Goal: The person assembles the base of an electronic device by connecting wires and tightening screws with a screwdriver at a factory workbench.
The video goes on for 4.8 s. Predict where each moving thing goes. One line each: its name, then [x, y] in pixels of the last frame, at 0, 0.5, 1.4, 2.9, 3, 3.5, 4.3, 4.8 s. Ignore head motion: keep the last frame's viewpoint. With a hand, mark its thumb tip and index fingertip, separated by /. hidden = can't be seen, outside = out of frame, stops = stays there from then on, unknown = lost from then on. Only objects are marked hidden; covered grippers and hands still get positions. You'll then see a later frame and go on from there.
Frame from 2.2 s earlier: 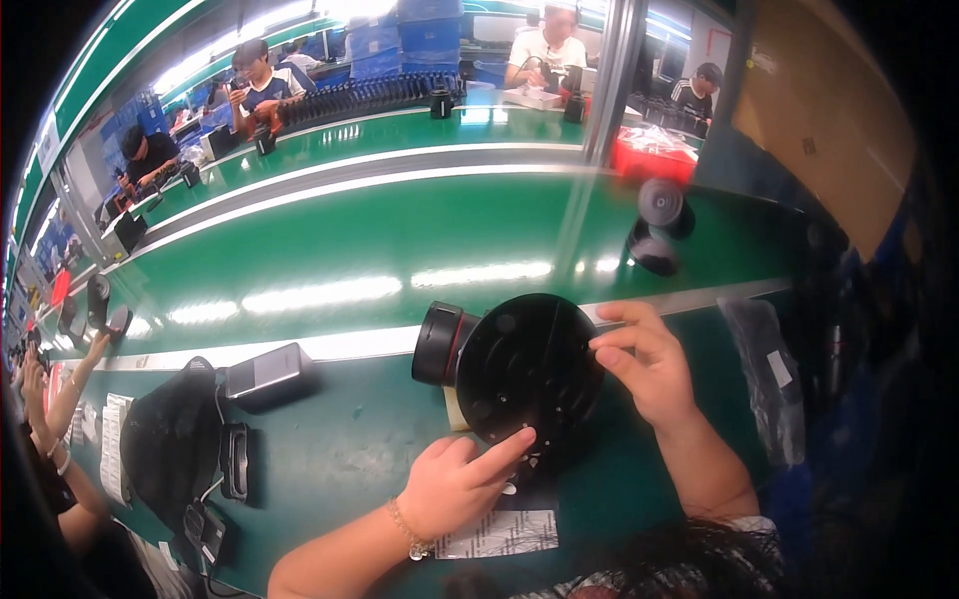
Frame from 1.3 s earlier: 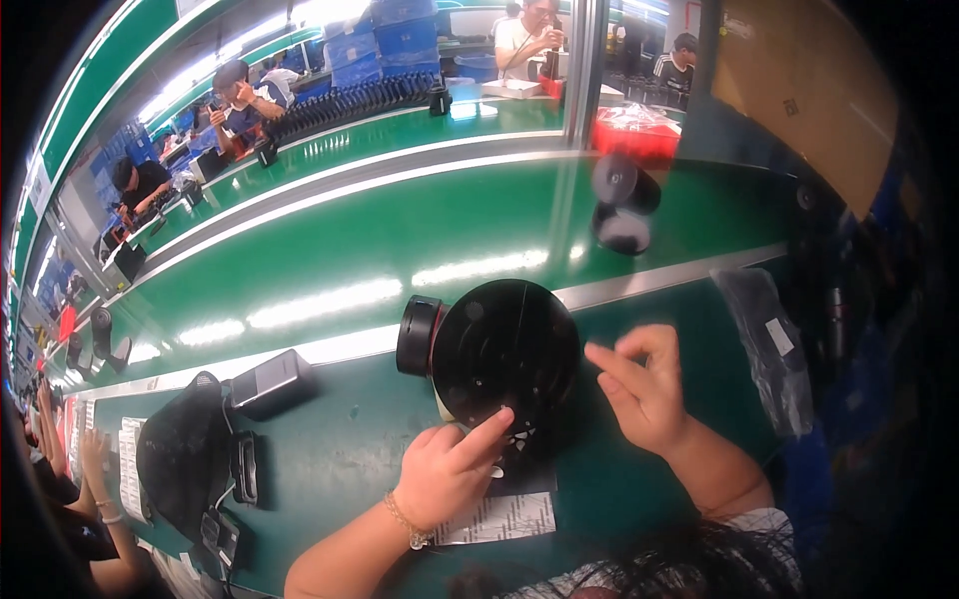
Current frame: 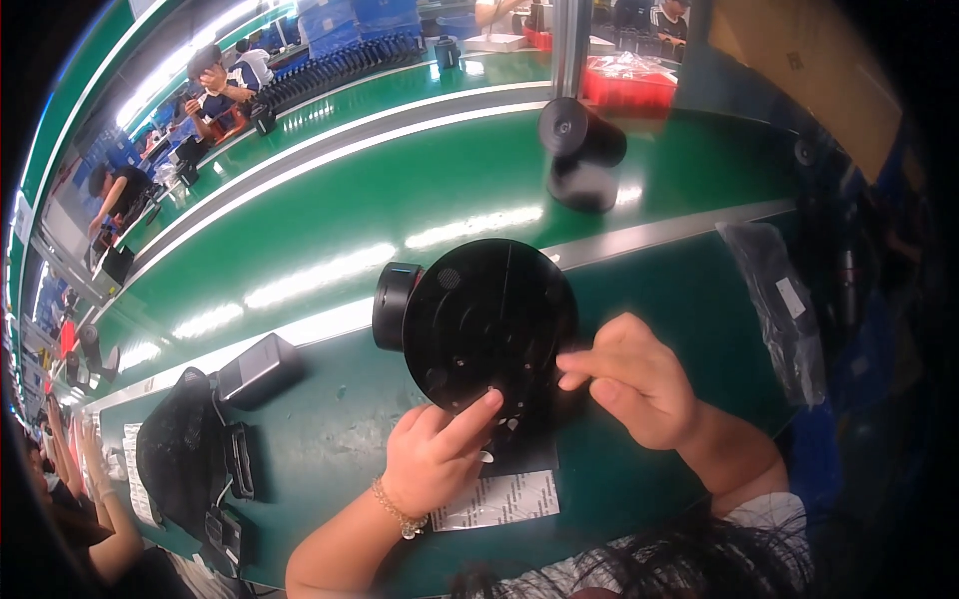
black projector lamp with round base: [479, 320] [481, 322] [473, 322] [556, 181] [598, 161] [501, 154] stops
black projector lamp with round base: [581, 153] [581, 153] [581, 153] [581, 153] [581, 153] [581, 153] [424, 204] [477, 343]
sheet of black adhesive foot pads: [518, 445] [520, 445] [514, 446] [496, 421] [498, 418] [489, 411] [496, 425] [539, 461]
left hand: [479, 430]/[495, 403] [458, 450]/[481, 426] [476, 426]/[496, 398] [458, 427]/[469, 405] [468, 415]/[469, 398] [472, 405]/[463, 390] [465, 423]/[468, 402] [482, 486]/[512, 460]
right hand: [596, 389]/[565, 364] [585, 397]/[574, 393] [547, 391]/[543, 378] [636, 228]/[626, 205] [623, 223]/[621, 206] [501, 262]/[493, 222] [478, 263]/[470, 213] [521, 299]/[485, 242]

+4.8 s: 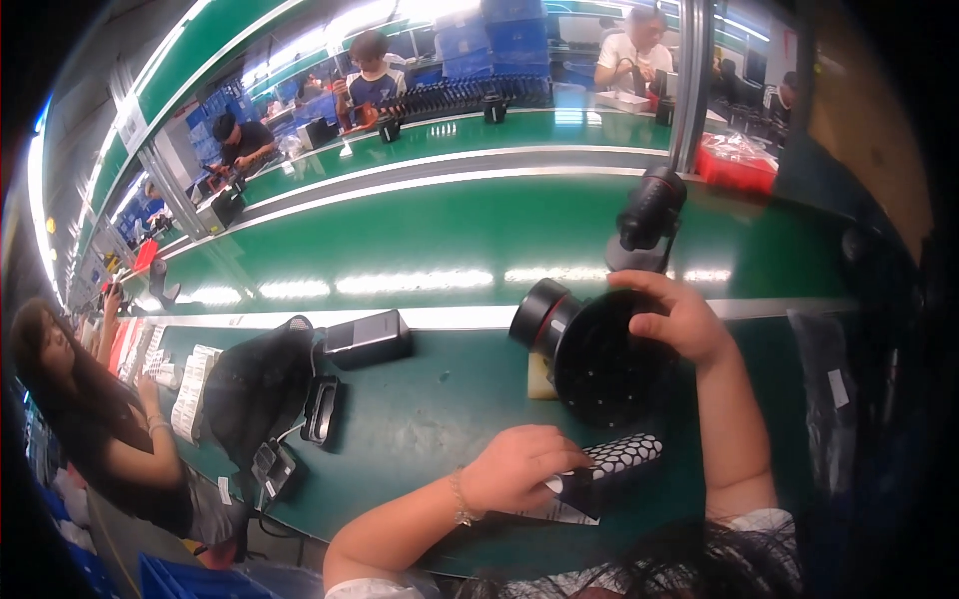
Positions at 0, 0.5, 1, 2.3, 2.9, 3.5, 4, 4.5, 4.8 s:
black projector lamp with round base: [599, 347] [614, 352] stops
sheet of black adhesive foot pads: [607, 467] [588, 455] [581, 459] [609, 475] [612, 455] [614, 448] [608, 451] [609, 444] [594, 456]
left hand: [551, 481]/[587, 459] [561, 450]/[552, 422] [545, 450]/[539, 446] [563, 482]/[586, 461] [568, 488]/[589, 455] [561, 482]/[598, 438] [559, 476]/[599, 421] [557, 476]/[595, 412] [551, 478]/[585, 410]
right hand: [633, 325]/[612, 280] [618, 455]/[632, 407] [627, 455]/[617, 427] [600, 496]/[601, 437] [594, 501]/[587, 455] [596, 495]/[588, 453] [598, 489]/[591, 454] [601, 488]/[587, 473] [655, 378]/[674, 318]

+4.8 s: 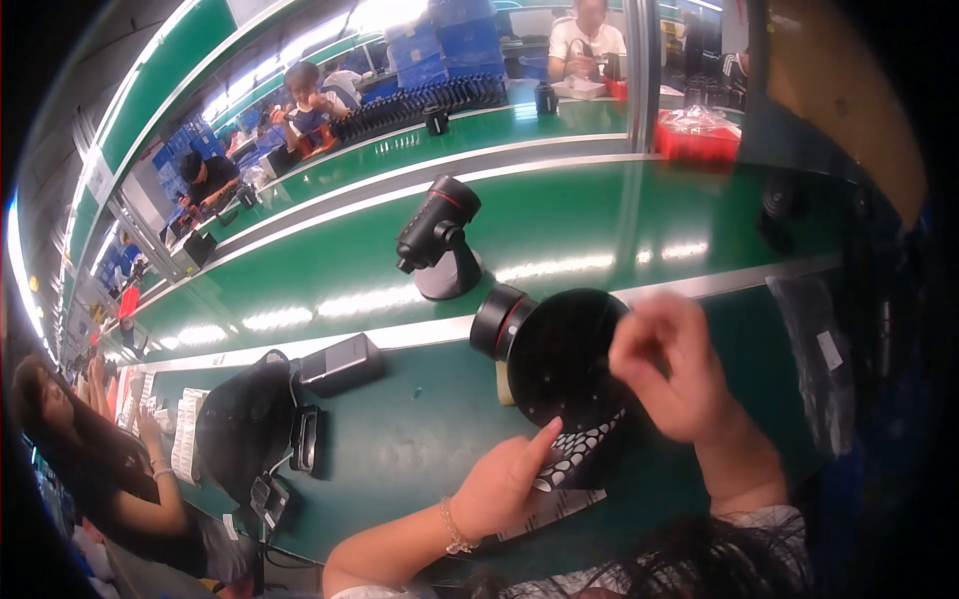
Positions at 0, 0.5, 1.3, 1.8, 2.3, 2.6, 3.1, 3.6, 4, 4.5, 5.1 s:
black projector lamp with round base: [560, 353] [545, 333] [546, 345] [550, 342] [555, 344] [546, 345] [533, 340] [554, 350] [572, 348] stops
left hand: [532, 481]/[554, 413] [540, 469]/[572, 418] [546, 457]/[570, 418] [549, 454]/[573, 417] [548, 455]/[572, 415] [545, 454]/[571, 415] [545, 458]/[572, 419] [537, 457]/[566, 417] [539, 455]/[567, 417] [536, 449]/[564, 416] [528, 450]/[563, 411]
right hand: [615, 378]/[624, 317] [585, 314]/[577, 244] [585, 315]/[584, 246] [592, 310]/[585, 234] [610, 331]/[601, 251] [594, 371]/[589, 282] [550, 386]/[528, 321] [579, 420]/[568, 376] [651, 359]/[646, 344] [643, 359]/[640, 341] [640, 416]/[630, 385]

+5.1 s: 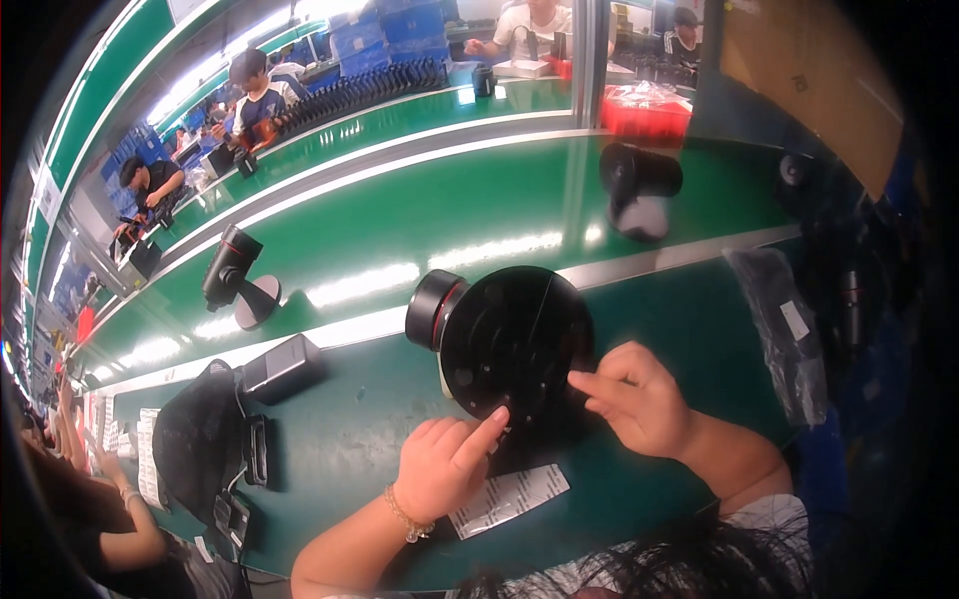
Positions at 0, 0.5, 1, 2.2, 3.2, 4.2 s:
black projector lamp with round base: [506, 338] [507, 331] [510, 330] [446, 171] [271, 269] [271, 269]
black projector lamp with round base: [640, 187] [640, 187] [640, 187] [640, 187] [539, 190] [469, 323]
sheet of black adhesive foot pads: [520, 454] [517, 447] [520, 440] [500, 409] [505, 413] [563, 483]
left hand: [475, 448]/[505, 406] [482, 436]/[509, 399] [487, 429]/[513, 396] [472, 412]/[472, 392] [475, 416]/[467, 398] [511, 520]/[540, 503]
right hand: [590, 405]/[575, 375] [571, 403]/[569, 393] [568, 400]/[562, 388] [484, 258]/[464, 248] [545, 271]/[558, 207] [527, 272]/[511, 255]

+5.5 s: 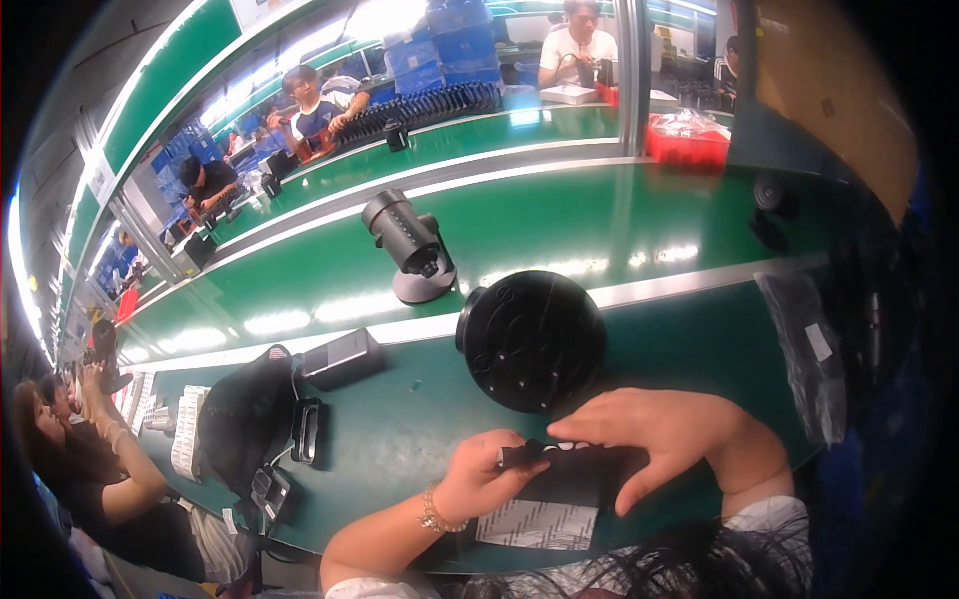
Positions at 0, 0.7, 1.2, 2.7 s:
black projector lamp with round base: [530, 340] [530, 340] [530, 340] [498, 326]
sheet of black adhesive foot pads: [557, 470] [560, 467] [542, 472] [561, 450]
left hand: [542, 464]/[528, 463] [552, 471]/[547, 460] [548, 474]/[546, 456] [535, 459]/[547, 441]
right hand: [622, 510]/[561, 423] [575, 479]/[548, 422] [562, 478]/[542, 469] [512, 360]/[473, 296]

